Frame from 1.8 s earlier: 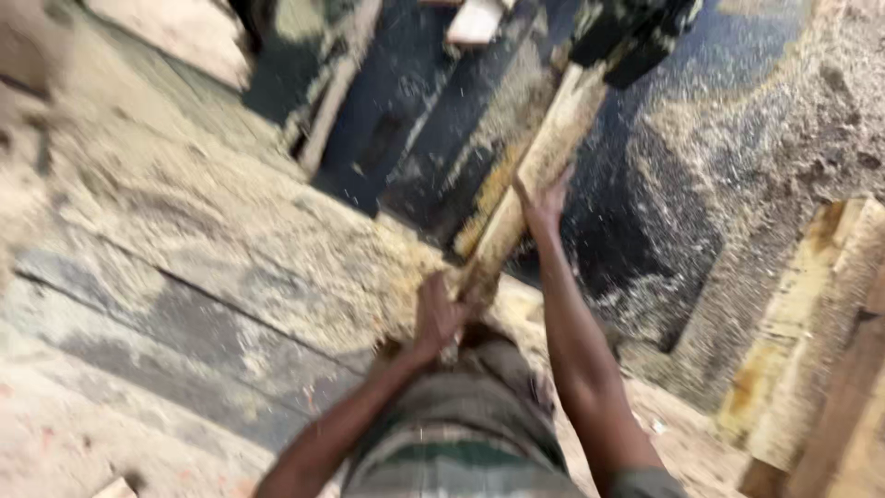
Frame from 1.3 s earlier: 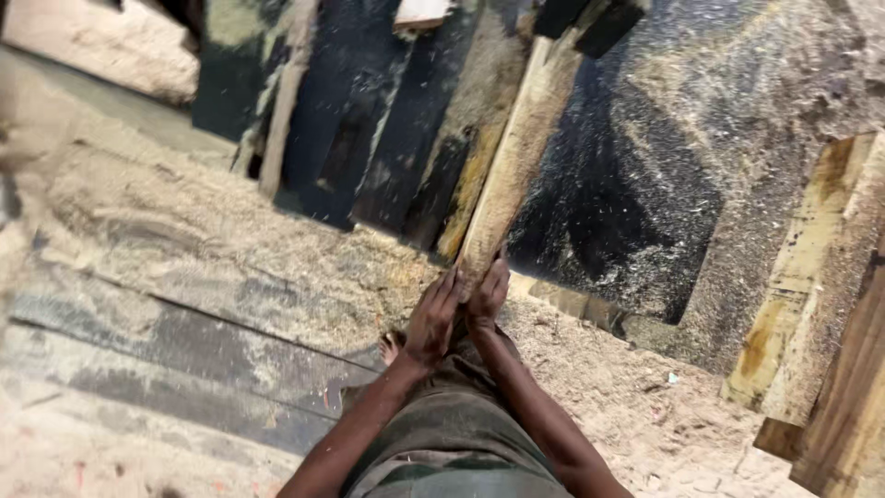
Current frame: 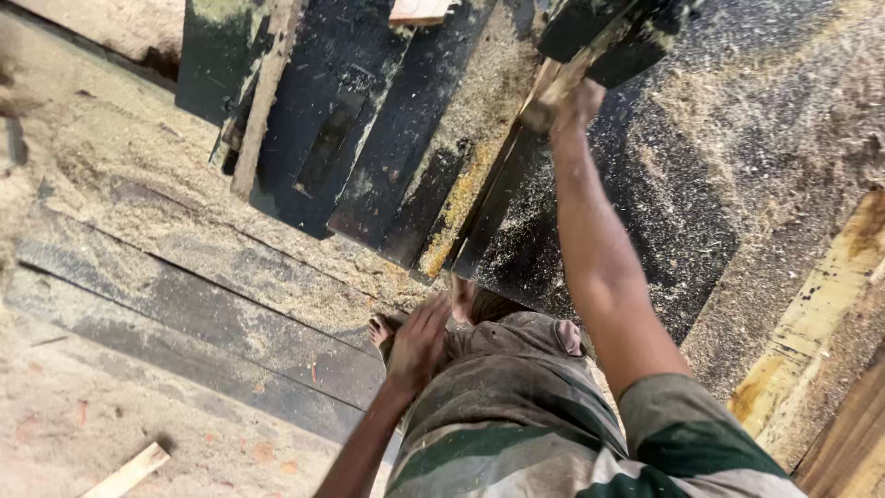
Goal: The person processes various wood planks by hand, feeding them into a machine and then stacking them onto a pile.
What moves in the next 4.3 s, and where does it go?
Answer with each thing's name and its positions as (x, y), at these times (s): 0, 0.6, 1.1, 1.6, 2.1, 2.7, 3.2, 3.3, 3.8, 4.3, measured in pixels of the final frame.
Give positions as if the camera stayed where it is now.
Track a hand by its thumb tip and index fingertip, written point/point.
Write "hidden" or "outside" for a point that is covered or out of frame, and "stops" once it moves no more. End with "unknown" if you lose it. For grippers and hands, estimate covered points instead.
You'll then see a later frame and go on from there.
narrow pale wooden plank: (588, 58) (541, 99) (493, 142) (493, 306) (504, 242) (518, 164) (489, 213) (490, 210) (550, 129) (569, 74)
left hand: (438, 323)/(447, 301) (360, 404)/(358, 395) (351, 449)/(345, 439) (436, 436)/(435, 399) (429, 379)/(425, 371) (459, 291)/(458, 274) (424, 370)/(419, 332) (403, 375)/(420, 343) (449, 300)/(457, 263) (483, 213)/(493, 182)
right hand: (605, 65)/(611, 65) (455, 306)/(475, 261) (502, 296)/(509, 276) (451, 327)/(515, 305) (456, 281)/(520, 265) (477, 189)/(543, 169) (426, 292)/(471, 267) (424, 298)/(465, 277) (480, 230)/(510, 221) (513, 145)/(537, 140)

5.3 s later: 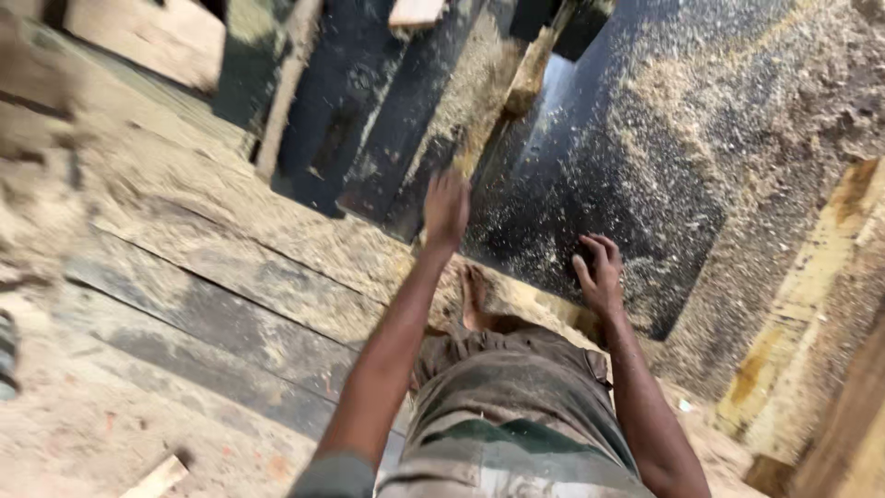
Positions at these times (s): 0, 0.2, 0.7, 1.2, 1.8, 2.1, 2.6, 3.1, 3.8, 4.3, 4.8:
narrow pale wooden plank: (539, 48) (539, 48) (539, 48) (539, 48) (628, 220) (604, 258) (529, 214) (542, 150) (552, 107) (554, 87) (547, 82)
left hand: (465, 188)/(457, 165) (411, 307)/(399, 290) (384, 401)/(384, 404) (366, 357)/(354, 349) (490, 382)/(462, 346) (519, 384)/(495, 366) (467, 359)/(461, 359) (495, 274)/(490, 290) (514, 257)/(495, 222) (517, 214)/(505, 181) (500, 210)/(497, 181)
right hand: (575, 260)/(583, 240) (568, 262)/(584, 243) (569, 269)/(580, 257) (602, 256)/(604, 248) (571, 271)/(647, 272) (538, 311)/(592, 311) (486, 275)/(522, 263) (509, 202)/(545, 194) (499, 214)/(512, 218) (506, 171)/(528, 173) (494, 163)/(505, 168)

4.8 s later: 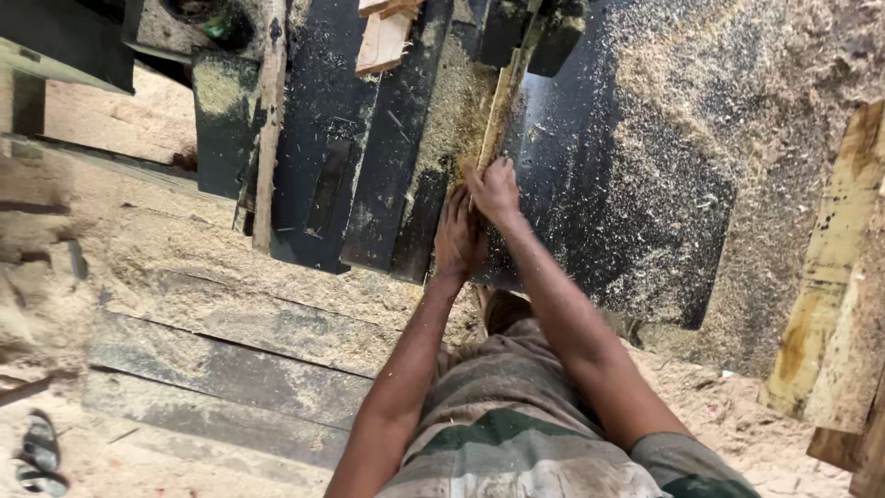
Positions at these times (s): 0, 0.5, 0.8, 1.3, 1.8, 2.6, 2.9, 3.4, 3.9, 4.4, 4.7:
narrow pale wooden plank: (509, 76) (487, 117) (469, 145) hidden hidden hidden hidden hidden hidden hidden hidden
left hand: (481, 220)/(473, 190) (482, 203)/(453, 170) (479, 285)/(433, 238) (409, 451)/(393, 449) (394, 439)/(378, 442) (395, 427)/(382, 450) (420, 359)/(404, 370) (477, 310)/(462, 298) outside/(872, 278) outside outside
right hand: (472, 168)/(487, 169) (550, 294)/(548, 282) (543, 304)/(541, 296) (565, 298)/(597, 269) (560, 273)/(597, 242) (555, 288)/(579, 255) (735, 374)/(734, 358) outside outside outside outside

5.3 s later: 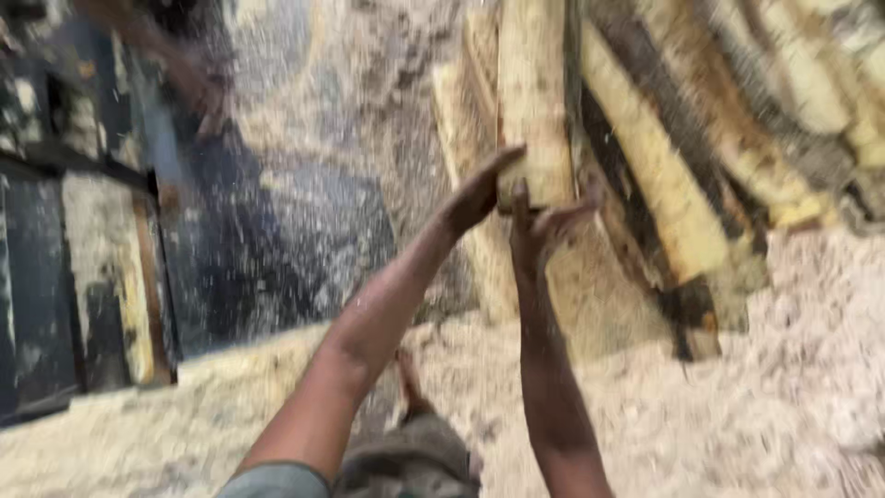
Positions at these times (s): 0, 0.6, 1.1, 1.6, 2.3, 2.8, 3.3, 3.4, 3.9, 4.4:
thick wooden slab with dark knot: (536, 76) (343, 212) (298, 350) (319, 383) (306, 370) (233, 374) (203, 365) (209, 363) (209, 348) (175, 342)
left hand: (518, 147)/(525, 139) (389, 280)/(414, 273) (305, 494)/(312, 459) (411, 492)/(409, 474) (407, 470)/(411, 457) outside/(297, 487) outside/(296, 489) (291, 497)/(301, 486) (298, 478)/(306, 472) (251, 391)/(224, 376)
right hand: (523, 172)/(590, 173) (406, 278)/(433, 255) (339, 477)/(361, 444) (430, 452)/(432, 450) (423, 423)/(433, 420) (325, 439)/(353, 412) (299, 435)/(331, 407) (303, 423)/(329, 402) (304, 401)/(323, 383) (257, 345)/(289, 331)

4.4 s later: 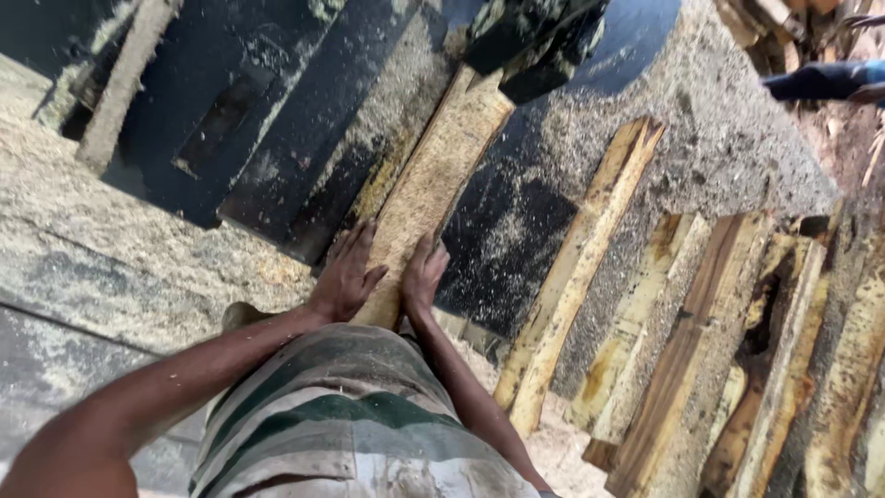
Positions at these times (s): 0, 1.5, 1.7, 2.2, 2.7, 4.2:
thick wooden slab with dark knot: (433, 187) (489, 55) (511, 53) outside outside (462, 135)
left hand: (385, 264)/(370, 218) (445, 109)/(434, 62) (396, 140)/(399, 112) (250, 339)/(238, 332) (285, 329)/(275, 307) (409, 300)/(381, 225)
right hand: (428, 234)/(434, 235) (512, 86)/(520, 93) (556, 45)/(560, 63) (474, 197)/(522, 187) (482, 218)/(520, 214) (380, 232)/(462, 211)

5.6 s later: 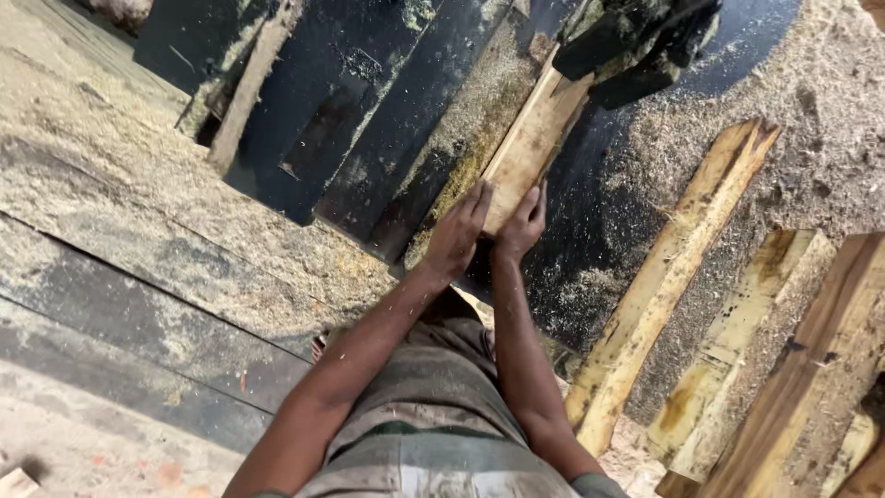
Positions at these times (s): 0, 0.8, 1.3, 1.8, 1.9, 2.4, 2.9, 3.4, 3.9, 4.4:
thick wooden slab with dark knot: (550, 111) (597, 105) (629, 100) (563, 242) (539, 291) (474, 308) (514, 222) (497, 173) (518, 182) (542, 130)
left hand: (462, 215)/(485, 173) (354, 328)/(346, 302) (341, 369)/(334, 347) (456, 394)/(439, 349) (459, 403)/(433, 353) (390, 439)/(381, 417) (449, 397)/(421, 317) (467, 279)/(449, 205) (453, 295)/(450, 252) (450, 246)/(463, 214)
right hand: (538, 180)/(545, 171) (595, 73)/(623, 62) (535, 274)/(520, 271) (515, 273)/(579, 257) (490, 321)/(551, 292) (396, 396)/(463, 363) (423, 314)/(498, 288) (455, 198)/(517, 185) (497, 241)/(504, 215) (516, 219)/(518, 201)

